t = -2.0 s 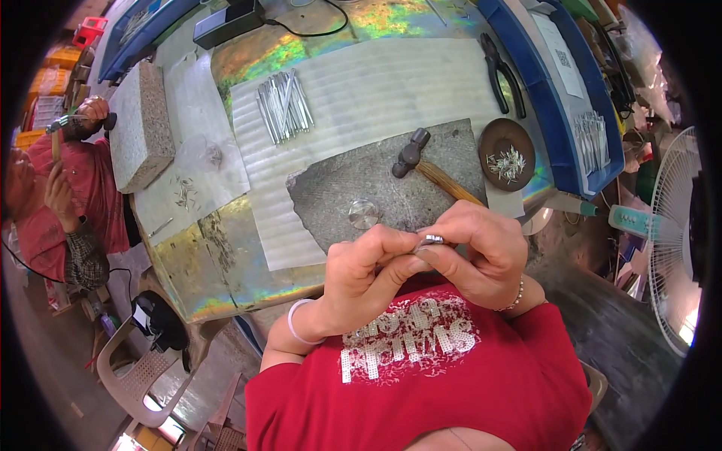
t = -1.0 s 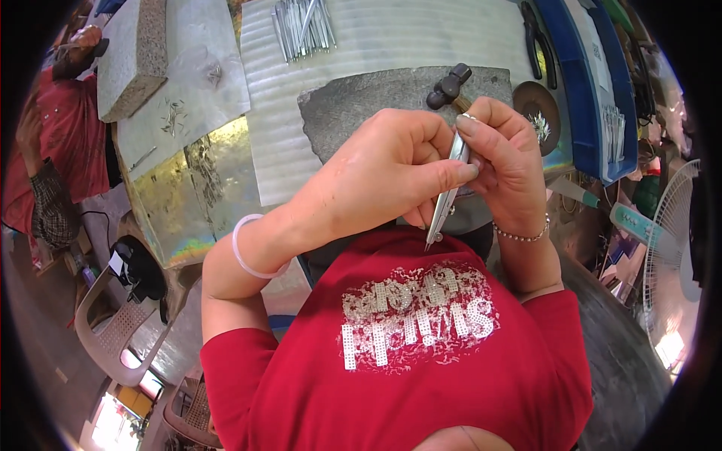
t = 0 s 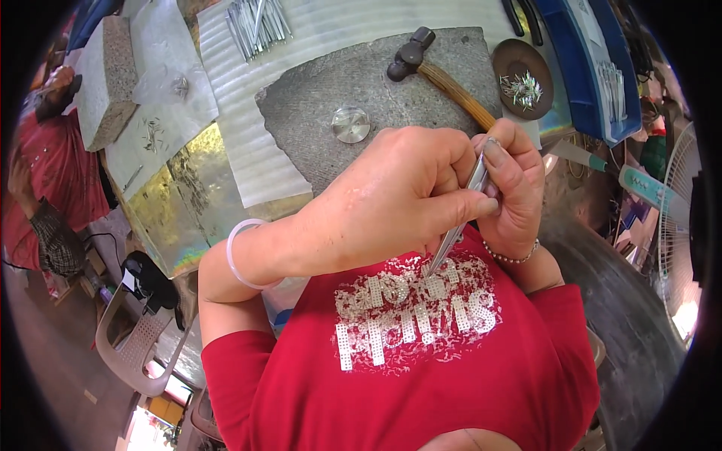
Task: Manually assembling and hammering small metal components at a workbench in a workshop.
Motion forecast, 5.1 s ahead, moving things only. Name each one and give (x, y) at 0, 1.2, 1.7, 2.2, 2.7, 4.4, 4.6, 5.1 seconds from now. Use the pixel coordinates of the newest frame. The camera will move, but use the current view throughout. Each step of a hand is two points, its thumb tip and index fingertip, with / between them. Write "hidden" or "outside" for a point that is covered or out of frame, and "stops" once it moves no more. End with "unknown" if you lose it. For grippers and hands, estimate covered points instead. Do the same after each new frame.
ball-peen hammer with wooden handle: (441, 80) (441, 80) (441, 80) (441, 80) (441, 80) (459, 105) (457, 109) (455, 113)
silver compass leg with needle tip: (460, 216) (466, 204) (450, 196) (428, 178) (279, 172) (279, 142) (292, 143) (293, 143)
silver compass leg with thumbscrew: (476, 188) (472, 196) (455, 191) (435, 179) outside outside stops
left hand: (490, 205)/(450, 196) (493, 179)/(464, 184) (474, 154)/(447, 168) (444, 154)/(428, 156) (303, 169)/(280, 162) (323, 147)/(316, 130) (336, 143)/(337, 133) (337, 141)/(336, 132)
right hand: (485, 145)/(488, 153) (497, 123)/(491, 140) (478, 109)/(475, 130) (459, 90)/(457, 111) outside (436, 134)/(431, 120) stops

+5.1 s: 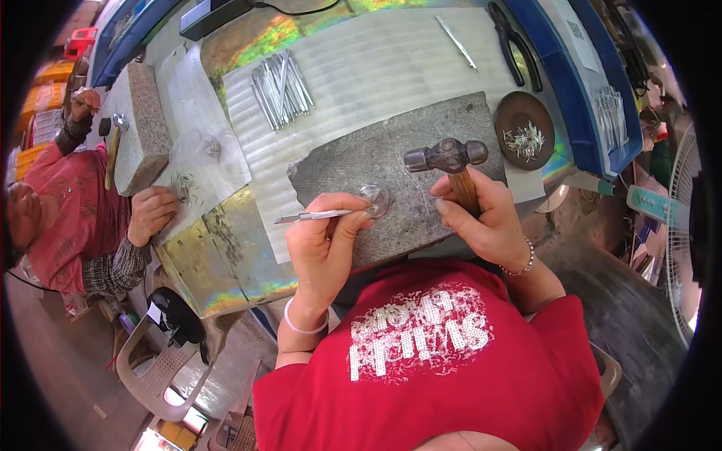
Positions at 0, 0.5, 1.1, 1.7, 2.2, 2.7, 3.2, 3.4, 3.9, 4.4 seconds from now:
ball-peen hammer with wooden handle: (460, 183) (455, 199) (445, 258) (431, 275) (414, 287) (456, 162) (455, 156) stops
silver compass leg with needle tip: (323, 214) (367, 240) (390, 219) (384, 214) (379, 217) (296, 232) (348, 206) (372, 220) (410, 232) (418, 261)
left hand: (360, 212)/(359, 205) (369, 224)/(375, 209) (374, 226)/(382, 214) (374, 218)/(381, 211) (374, 218)/(382, 212) (326, 248)/(347, 243) (378, 220)/(387, 212) (397, 225)/(397, 215) (375, 247)/(387, 234) (415, 274)/(413, 256)
right hand: (443, 205)/(440, 193) (428, 235)/(424, 209) (437, 281)/(423, 231) (472, 292)/(442, 259) (498, 332)/(487, 305) (473, 185)/(462, 148) (425, 248)/(420, 219) (417, 236)/(418, 207) (438, 211)/(442, 203) (414, 230)/(415, 227)

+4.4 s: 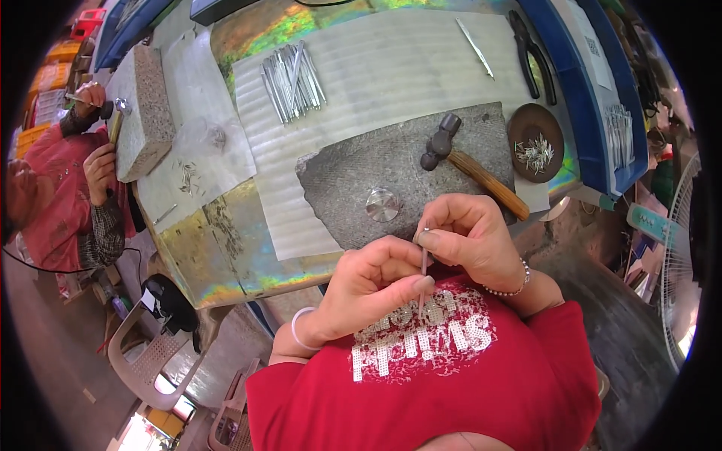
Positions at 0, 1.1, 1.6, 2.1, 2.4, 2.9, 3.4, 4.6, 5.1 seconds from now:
silver compass leg with needle tip: (424, 268) (417, 266) (403, 254) (401, 258) (397, 235) (345, 243) (397, 233) (439, 232) (432, 241)
silver compass leg with thumbscrew: (475, 48) (475, 48) (475, 48) (475, 48) (475, 48) (466, 42) (475, 225) (451, 230) (444, 235)
left hand: (420, 281)/(419, 262) (414, 277)/(417, 264) (399, 262)/(404, 245) (398, 262)/(399, 251) (383, 261)/(386, 240) (335, 256)/(345, 239) (398, 230)/(402, 190) (431, 252)/(423, 242) (447, 214)/(442, 207)
right hand: (423, 237)/(424, 234) (408, 240)/(407, 235) (393, 222)/(392, 218) (390, 222)/(387, 221) (413, 178)/(408, 163) (469, 39)/(468, 29) (481, 227)/(475, 213) (440, 244)/(448, 234) (447, 173)/(461, 188)

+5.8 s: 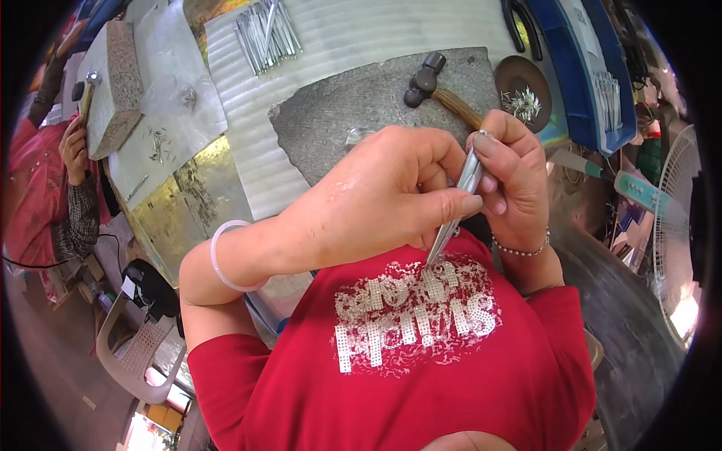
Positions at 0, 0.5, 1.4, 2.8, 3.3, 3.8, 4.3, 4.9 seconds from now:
silver compass leg with needle tip: (455, 205) (469, 223) (453, 247) (447, 215) (461, 216) (458, 214) (454, 204) (438, 191)
silver compass leg with thumbscrew: (469, 187) (487, 207) (468, 233) (454, 211) (469, 211) (475, 213) (474, 203) (456, 188)
left hand: (475, 205)/(458, 197) (484, 221)/(460, 209) (471, 246)/(448, 234) (477, 191)/(445, 199) (484, 181)/(464, 199) (462, 190)/(453, 198) (454, 187)/(448, 184) (432, 172)/(432, 173)
right hand: (480, 137)/(489, 153) (499, 160)/(504, 173) (491, 181)/(484, 193) (475, 141)/(477, 157) (491, 144)/(489, 162) (466, 140)/(469, 160) (450, 134)/(458, 153) (429, 122)/(440, 142)

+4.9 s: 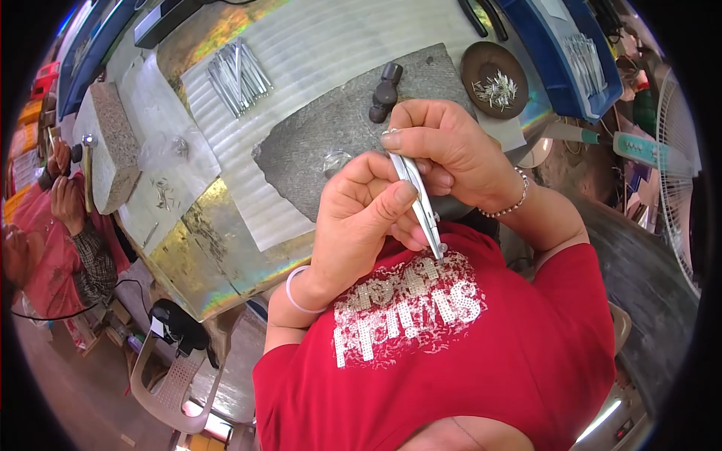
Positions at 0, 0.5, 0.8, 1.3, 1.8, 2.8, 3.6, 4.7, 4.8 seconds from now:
ball-peen hammer with wooden handle: (397, 103) (397, 103) (397, 103) (397, 103) (397, 103) (397, 103) (416, 109) (435, 143) (437, 155)
silver compass leg with needle tip: (413, 200) (394, 203) (397, 211) (397, 210) (395, 210) (326, 183) (286, 194) (350, 192) (350, 192)
silver compass leg with thumbscrew: (423, 196) (406, 198) (407, 205) (407, 204) (404, 205) outside (403, 6) stops
left hand: (402, 184)/(405, 183) (382, 181)/(390, 183) (387, 188)/(388, 194) (385, 183)/(389, 190) (382, 184)/(386, 189) (339, 198)/(324, 164) (320, 192)/(316, 185) (337, 189)/(345, 173) (337, 190)/(345, 174)
right hand: (390, 136)/(407, 152) (371, 138)/(388, 152) (374, 143)/(388, 157) (376, 142)/(390, 154) (373, 142)/(387, 155) outside (441, 135)/(430, 97) (424, 172)/(413, 138) (417, 187)/(405, 148)

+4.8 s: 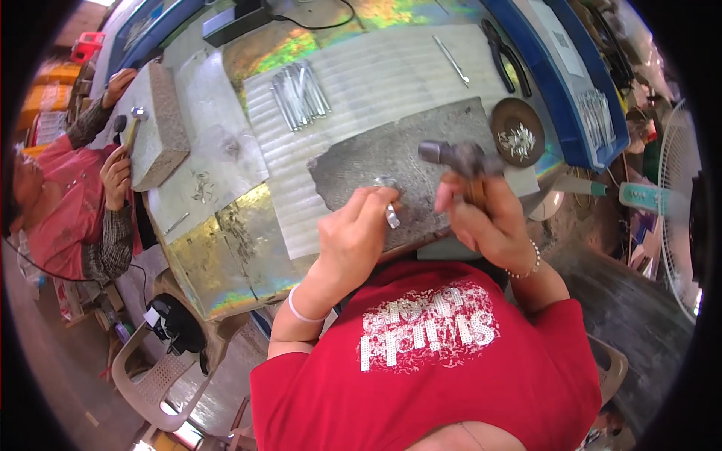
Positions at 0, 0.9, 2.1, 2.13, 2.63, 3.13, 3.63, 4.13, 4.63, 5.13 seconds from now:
ball-peen hammer with wooden handle: (472, 184) (458, 195) (532, 345) (444, 255) (453, 149) (447, 148) (449, 153) stops
silver compass leg with needle tip: (390, 213) (403, 212) (401, 207) (398, 207) (346, 223) (355, 196) (429, 235) (429, 245) (421, 229) (357, 191)
left hand: (378, 210)/(389, 195) (388, 212)/(397, 200) (389, 207)/(398, 201) (387, 208)/(396, 202) (385, 244)/(392, 242) (364, 206)/(381, 217) (438, 260)/(444, 269) (423, 269)/(444, 276) (419, 249)/(440, 259) (348, 195)/(367, 179)
right hand: (451, 211)/(444, 179) (466, 241)/(455, 179) (504, 289)/(493, 258) (493, 280)/(475, 247) (474, 175)/(461, 140) (468, 172)/(456, 135) (426, 209)/(415, 224) (414, 262)/(425, 251) (405, 245)/(419, 236) (434, 218)/(427, 184)

